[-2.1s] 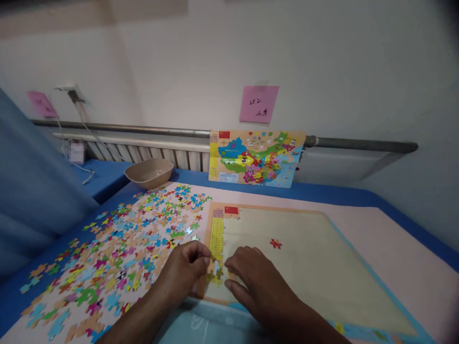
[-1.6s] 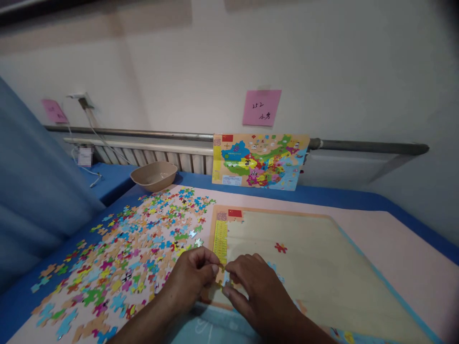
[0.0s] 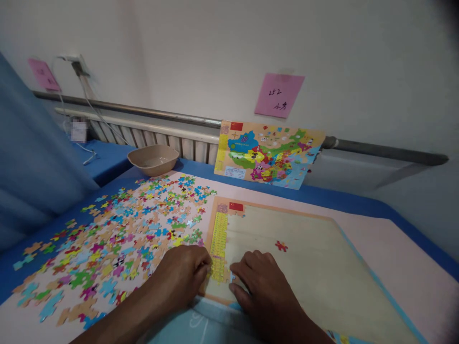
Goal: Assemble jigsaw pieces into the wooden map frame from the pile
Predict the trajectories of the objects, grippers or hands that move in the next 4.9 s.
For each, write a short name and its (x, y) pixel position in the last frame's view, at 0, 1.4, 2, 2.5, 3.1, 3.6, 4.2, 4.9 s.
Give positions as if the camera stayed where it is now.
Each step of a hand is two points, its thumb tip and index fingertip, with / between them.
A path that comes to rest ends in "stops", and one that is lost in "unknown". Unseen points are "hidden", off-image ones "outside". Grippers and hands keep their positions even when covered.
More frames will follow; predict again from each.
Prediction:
left hand: (202, 267)/(206, 273) (207, 278)/(202, 291) (206, 280)/(203, 292) (208, 281)/(205, 292) (203, 285)/(203, 293) stops
right hand: (230, 284)/(233, 279) (235, 284)/(236, 276) (236, 282)/(236, 276) (238, 280)/(238, 279) (232, 282)/(235, 278) (230, 283)/(235, 280) (232, 282)/(235, 280) (245, 280)/(244, 280)

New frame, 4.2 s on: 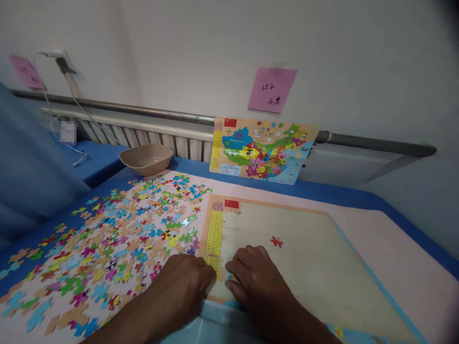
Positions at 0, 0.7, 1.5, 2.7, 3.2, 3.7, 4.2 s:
left hand: (198, 285)/(202, 291) (199, 283)/(202, 292) (199, 283)/(201, 293) (195, 253)/(193, 268) (193, 254)/(191, 268) (195, 253)/(192, 268) (197, 252)/(193, 268)
right hand: (228, 279)/(231, 277) (241, 277)/(239, 277) (244, 278)/(237, 271) (243, 273)/(241, 268) (242, 270)/(242, 267) (247, 272)/(243, 267) (251, 272)/(246, 267)

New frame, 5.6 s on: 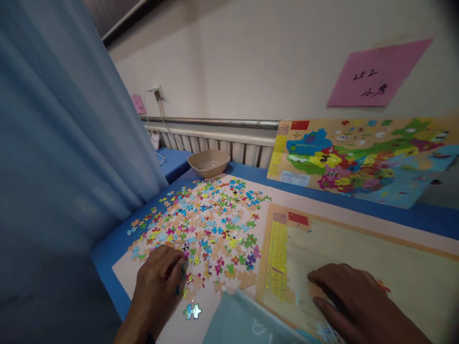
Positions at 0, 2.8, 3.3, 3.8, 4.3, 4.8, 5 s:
left hand: (182, 257)/(187, 260) (188, 263)/(191, 263) (197, 243)/(197, 253) (212, 235)/(213, 242) (209, 236)/(211, 240) stops

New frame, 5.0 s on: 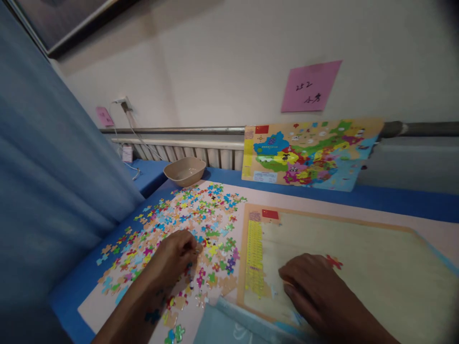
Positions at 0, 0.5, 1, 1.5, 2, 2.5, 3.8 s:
yellow and peach jigsaw piece: (199, 248) (266, 330) (265, 312) (253, 301) (260, 312) (262, 321) (256, 316)
left hand: (186, 251)/(192, 252) (268, 320)/(269, 316) (255, 321)/(258, 313) (249, 296)/(248, 295) (251, 304)/(251, 303) (241, 305)/(239, 318) (246, 306)/(241, 321)
right hand: (288, 279)/(283, 283) (274, 318)/(270, 315) (274, 307)/(274, 309) (270, 308)/(267, 304) (268, 314)/(270, 315) (269, 326)/(273, 328) (267, 327)/(264, 321)

